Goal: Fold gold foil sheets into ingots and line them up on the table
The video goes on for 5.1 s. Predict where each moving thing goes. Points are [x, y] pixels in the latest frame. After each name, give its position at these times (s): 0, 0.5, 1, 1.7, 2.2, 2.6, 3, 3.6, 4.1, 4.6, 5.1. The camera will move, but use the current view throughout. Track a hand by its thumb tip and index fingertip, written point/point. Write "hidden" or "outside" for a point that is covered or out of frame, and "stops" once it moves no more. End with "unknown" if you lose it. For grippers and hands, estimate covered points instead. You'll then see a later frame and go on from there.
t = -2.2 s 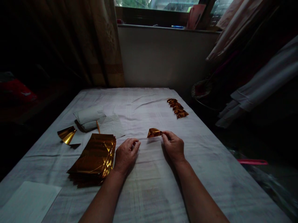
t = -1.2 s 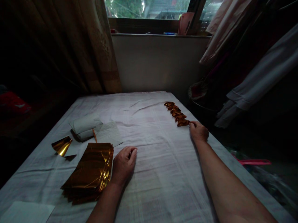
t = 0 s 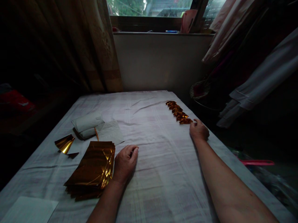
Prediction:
gold foil sheet with pale backing: [93, 164] [93, 164] [93, 164] [93, 164] [93, 164] [93, 166] [96, 165] [100, 160] [136, 164] [137, 164] [145, 152]
left hand: [135, 149]/[138, 150] [136, 149]/[138, 150] [136, 150]/[138, 151] [136, 158]/[138, 157] [105, 178]/[98, 168] [104, 179]/[103, 171] [96, 173]/[98, 175] [105, 169]/[108, 166] [127, 174]/[132, 170] [123, 158]/[130, 152] [134, 157]/[136, 140]
right hand: [193, 124]/[194, 120] [186, 125]/[184, 122] [186, 126]/[184, 125] [172, 139]/[169, 137] [170, 145]/[167, 143] [169, 149]/[165, 147] [170, 149]/[166, 148] [169, 150]/[165, 147] [160, 159]/[154, 146] [162, 158]/[162, 144] [159, 156]/[155, 156]

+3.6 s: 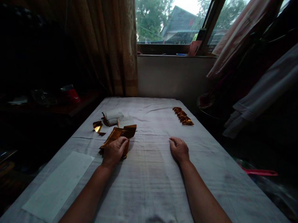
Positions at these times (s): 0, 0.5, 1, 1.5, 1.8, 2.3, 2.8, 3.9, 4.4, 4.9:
gold foil sheet with pale backing: [124, 134] [148, 137] [149, 136] [153, 133] [154, 137] [154, 142] [156, 146] [152, 140] [150, 140] [152, 136]
left hand: [126, 141]/[127, 141] [141, 144]/[143, 144] [140, 132]/[144, 132] [146, 135]/[148, 125] [154, 159]/[154, 141] [150, 151]/[153, 150] [148, 145]/[150, 142] [157, 160]/[158, 148] [156, 158]/[158, 149] [147, 135]/[145, 135]
right hand: [172, 141]/[169, 139] [163, 144]/[160, 133] [165, 140]/[166, 130] [163, 140]/[160, 141] [162, 141]/[162, 136] [168, 150]/[165, 142] [162, 147]/[159, 147] [161, 143]/[159, 137] [158, 141]/[157, 138] [157, 135]/[159, 135]

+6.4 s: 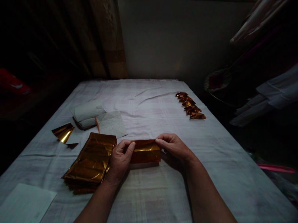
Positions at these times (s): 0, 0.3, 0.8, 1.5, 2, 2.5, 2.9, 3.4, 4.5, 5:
left hand: [134, 144]/[133, 149] [134, 144]/[133, 149] [133, 143]/[132, 149] [132, 145]/[131, 143] [136, 148]/[137, 145] [137, 148]/[136, 144] [144, 155]/[137, 144] [137, 159]/[136, 145] [131, 161]/[136, 144] [128, 161]/[136, 145]
right hand: [155, 141]/[157, 147] [155, 140]/[156, 146] [153, 140]/[155, 146] [153, 140]/[154, 144] [154, 140]/[151, 139] [150, 156]/[150, 158] [148, 157]/[150, 159] [158, 159]/[160, 159] [146, 160]/[152, 160] [159, 159]/[164, 160]

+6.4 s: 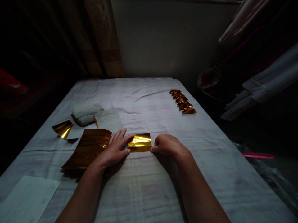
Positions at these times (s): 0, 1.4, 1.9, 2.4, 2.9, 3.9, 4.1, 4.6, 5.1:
gold foil sheet with pale backing: [140, 142] [150, 123] [137, 129] [137, 135] stops
left hand: [127, 150]/[133, 137] [136, 138]/[136, 128] [136, 136]/[137, 134] [135, 138]/[133, 133] [135, 141]/[134, 143] [130, 138]/[129, 139] [136, 141]/[137, 141] [144, 148]/[144, 139] [143, 148]/[143, 139]
right hand: [152, 150]/[155, 150] [158, 123]/[158, 107] [141, 135]/[137, 123] [146, 136]/[143, 136] [147, 138]/[145, 140] [147, 134]/[149, 136] stops

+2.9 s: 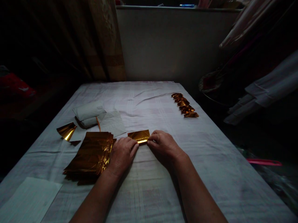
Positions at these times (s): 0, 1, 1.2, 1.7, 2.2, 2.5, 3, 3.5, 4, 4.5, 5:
left hand: [137, 145]/[136, 146] [132, 142]/[131, 143] [138, 145]/[139, 144] [146, 152]/[146, 143] [145, 151]/[145, 143] [139, 154]/[139, 145] [135, 157]/[135, 146] [134, 157]/[136, 146] [137, 156]/[139, 144] [141, 159]/[137, 145] [140, 159]/[134, 145]
right hand: [149, 142]/[147, 143] [149, 137]/[151, 139] [149, 137]/[151, 140] [150, 136]/[151, 137] [150, 137]/[151, 138] [150, 137]/[151, 138] [146, 142]/[144, 141] [140, 155]/[140, 143] [145, 151]/[148, 139] stops

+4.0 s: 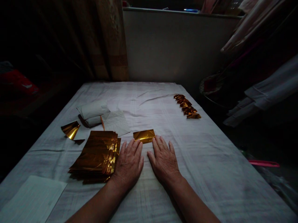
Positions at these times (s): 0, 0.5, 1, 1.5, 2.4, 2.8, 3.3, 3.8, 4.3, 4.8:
gold foil sheet with pale backing: [144, 136] [143, 136] [142, 137] [145, 136] [147, 139] [148, 139] [152, 133] [147, 135] [140, 134] [147, 141]
left hand: [141, 155]/[143, 144] [146, 158]/[141, 144] [145, 158]/[138, 144] [146, 158]/[140, 144] [146, 159]/[146, 147] [146, 158]/[145, 146] [145, 158]/[148, 144] [147, 159]/[149, 144] [140, 147]/[139, 148] [136, 147]/[136, 147]
right hand: [150, 151]/[152, 139] [149, 151]/[150, 140] [149, 151]/[150, 139] [148, 149]/[147, 140] [159, 141]/[158, 131] [159, 141]/[158, 130] [161, 139]/[162, 130] [150, 143]/[152, 133] [147, 151]/[142, 140] [158, 143]/[164, 123]

